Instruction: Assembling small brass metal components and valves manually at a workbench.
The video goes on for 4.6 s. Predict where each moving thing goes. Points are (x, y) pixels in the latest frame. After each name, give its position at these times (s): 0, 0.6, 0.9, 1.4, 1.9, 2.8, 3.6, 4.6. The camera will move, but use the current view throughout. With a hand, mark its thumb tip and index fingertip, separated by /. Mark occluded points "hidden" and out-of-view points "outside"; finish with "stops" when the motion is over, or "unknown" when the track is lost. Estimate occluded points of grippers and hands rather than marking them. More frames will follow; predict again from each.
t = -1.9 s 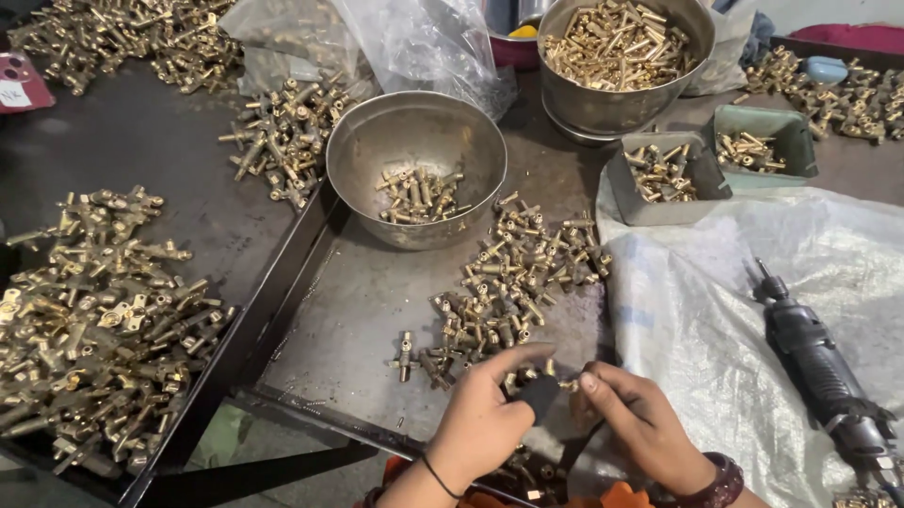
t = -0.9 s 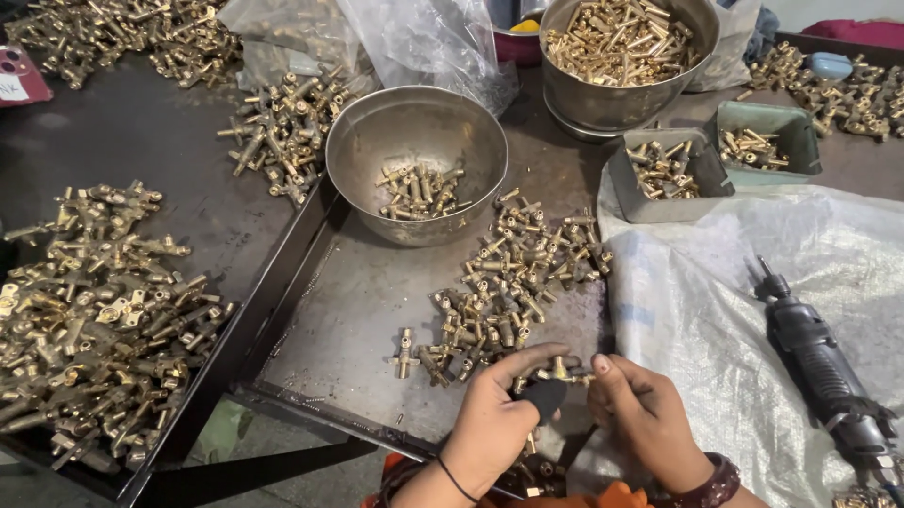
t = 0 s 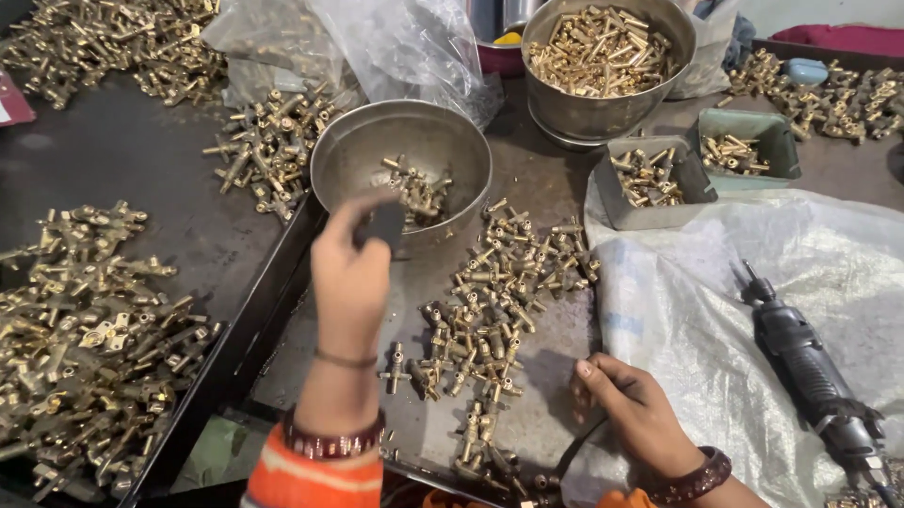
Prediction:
brass valve: (395, 368) (392, 359) (484, 369) (560, 371) (570, 378) (559, 377) hidden hidden
brass valve: hidden hidden hidden (423, 382) (423, 382) (423, 382) (424, 385) (566, 389)
left hand: (376, 241)/(392, 197) (393, 371)/(381, 354) (453, 372)/(478, 333) (533, 401)/(556, 364) (539, 401)/(559, 362) (541, 403)/(566, 356) (395, 413)/(427, 370) (527, 421)/(560, 375)

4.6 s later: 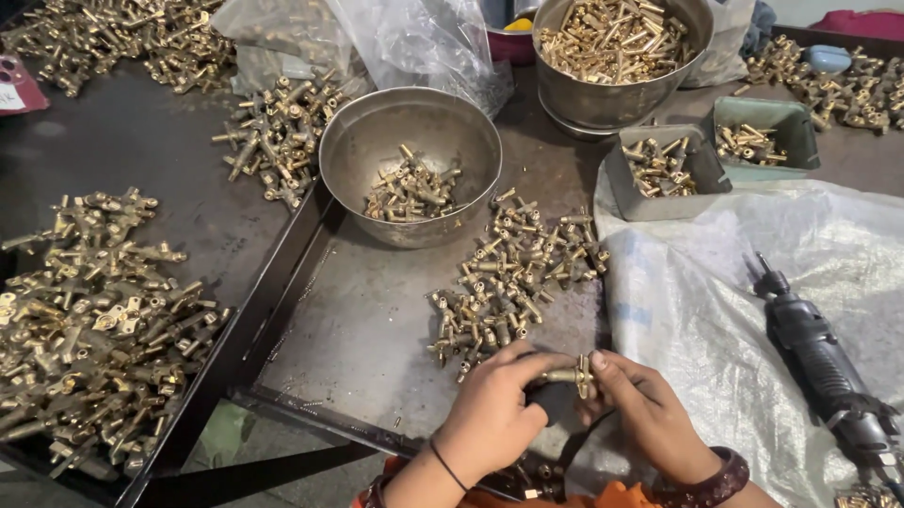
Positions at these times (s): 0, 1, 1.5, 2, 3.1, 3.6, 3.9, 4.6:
brass valve: (572, 375) (565, 369) (423, 338) hidden hidden hidden hidden hidden
brass valve: hidden hidden hidden (420, 337) (556, 446) (561, 446) (569, 399) (576, 373)
left hand: (533, 405)/(567, 360) (544, 398)/(569, 349) (387, 299)/(426, 310) (427, 349)/(440, 316) (568, 400)/(579, 383) (557, 374)/(567, 394) (536, 356)/(558, 357) (546, 400)/(567, 365)
right hand: (601, 359)/(583, 391) (602, 360)/(596, 392) (606, 351)/(594, 378) (597, 362)/(588, 381) (577, 427)/(559, 398) (562, 423)/(571, 429) (600, 370)/(587, 378) (599, 364)/(590, 398)

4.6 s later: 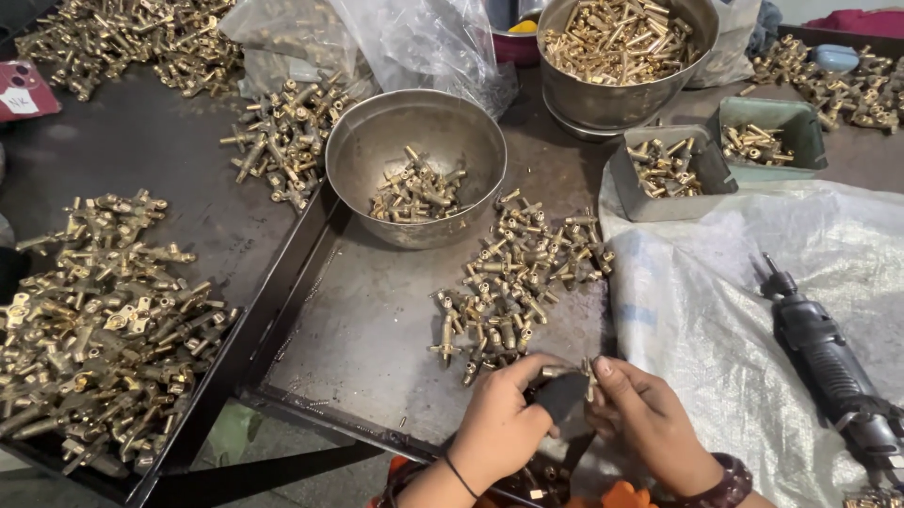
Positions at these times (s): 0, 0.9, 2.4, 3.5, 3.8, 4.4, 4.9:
brass valve: (446, 340) (446, 340) (444, 321) (591, 376) (584, 385) (555, 369) hidden
left hand: (549, 402)/(570, 367) (555, 402)/(576, 355) (440, 345)/(441, 325) (561, 395)/(576, 365) (559, 383)/(577, 400) (537, 386)/(543, 346) (435, 353)/(447, 302)
right hand: (603, 366)/(594, 400) (604, 365)/(600, 400) (587, 379)/(581, 390) (611, 365)/(602, 392) (605, 378)/(606, 389) (595, 365)/(588, 401) (602, 354)/(598, 378)

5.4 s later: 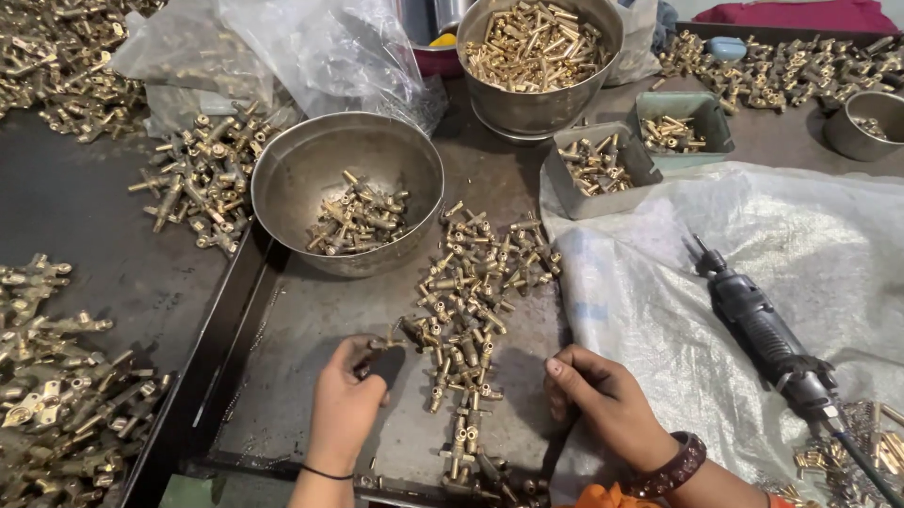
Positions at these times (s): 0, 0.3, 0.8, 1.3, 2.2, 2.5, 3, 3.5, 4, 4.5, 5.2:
brass valve: (381, 346) (405, 358) (439, 366) (490, 395) (512, 382) (495, 372) (378, 388) hidden hidden hidden hidden
brass valve: hidden hidden hidden hidden hidden hidden hidden (504, 349) (480, 351) (489, 372) (500, 376)
left hand: (381, 379)/(382, 346) (411, 374)/(415, 342) (457, 380)/(453, 355) (483, 415)/(491, 377) (504, 395)/(512, 372) (490, 390)/(489, 351) (353, 355)/(370, 365) (437, 365)/(451, 361) (483, 375)/(480, 339) (462, 368)/(484, 360) (477, 388)/(487, 364)
right hand: (555, 368)/(550, 388) (550, 369)/(539, 372) (542, 371)/(555, 321) (527, 392)/(537, 403) (534, 375)/(545, 388) (536, 371)/(542, 406) (493, 330)/(486, 298) (517, 357)/(515, 329) (493, 363)/(494, 342) (508, 382)/(514, 368) (527, 367)/(523, 400)

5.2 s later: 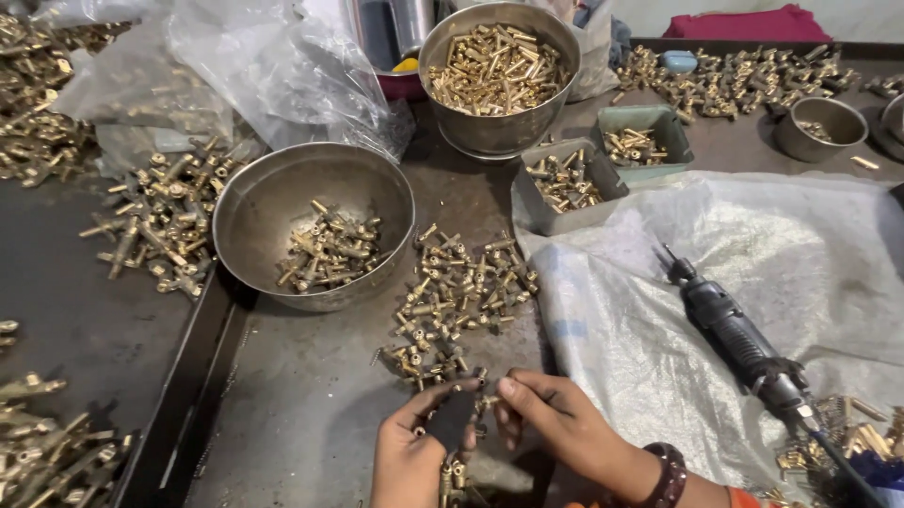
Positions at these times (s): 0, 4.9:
left hand: (459, 408)/(469, 383) (660, 369)/(651, 316)
right hand: (508, 385)/(505, 419) (750, 367)/(761, 306)

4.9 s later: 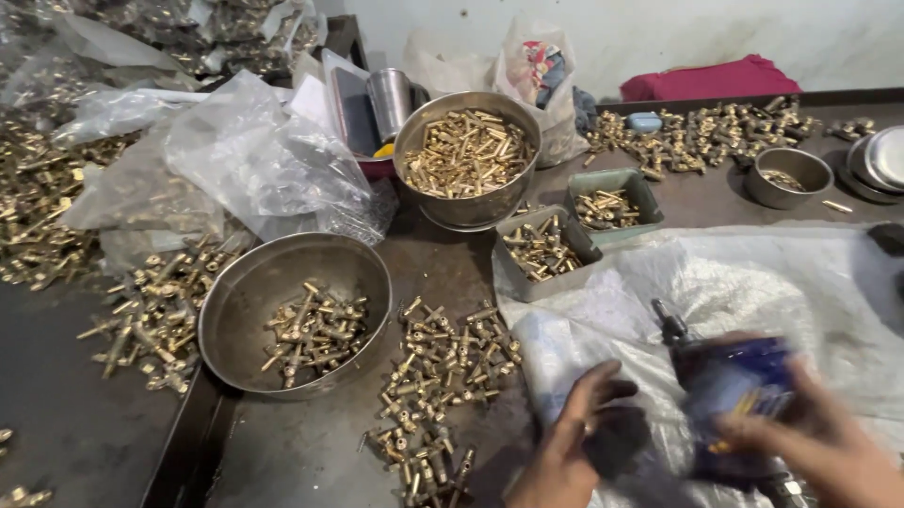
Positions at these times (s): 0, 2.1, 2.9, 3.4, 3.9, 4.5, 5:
black electric screwdriver: (706, 388) (706, 388) (706, 388) (706, 388) (803, 414) (694, 421) (694, 421)
blue biscuit packet: (737, 409) (471, 121) stops
blue biscuit packet: hidden (787, 376) (491, 61) (551, 91) stops
blue biscuit packet: hidden hidden (476, 96) (519, 120) stops
left hand: (631, 444)/(618, 384) (724, 411)/(723, 295) (470, 146)/(436, 85) (449, 263)/(470, 228) (397, 436)/(413, 414) (408, 416)/(407, 378) (432, 456)/(436, 404)
right hand: (732, 426)/(735, 357) (785, 428)/(786, 365) unknown

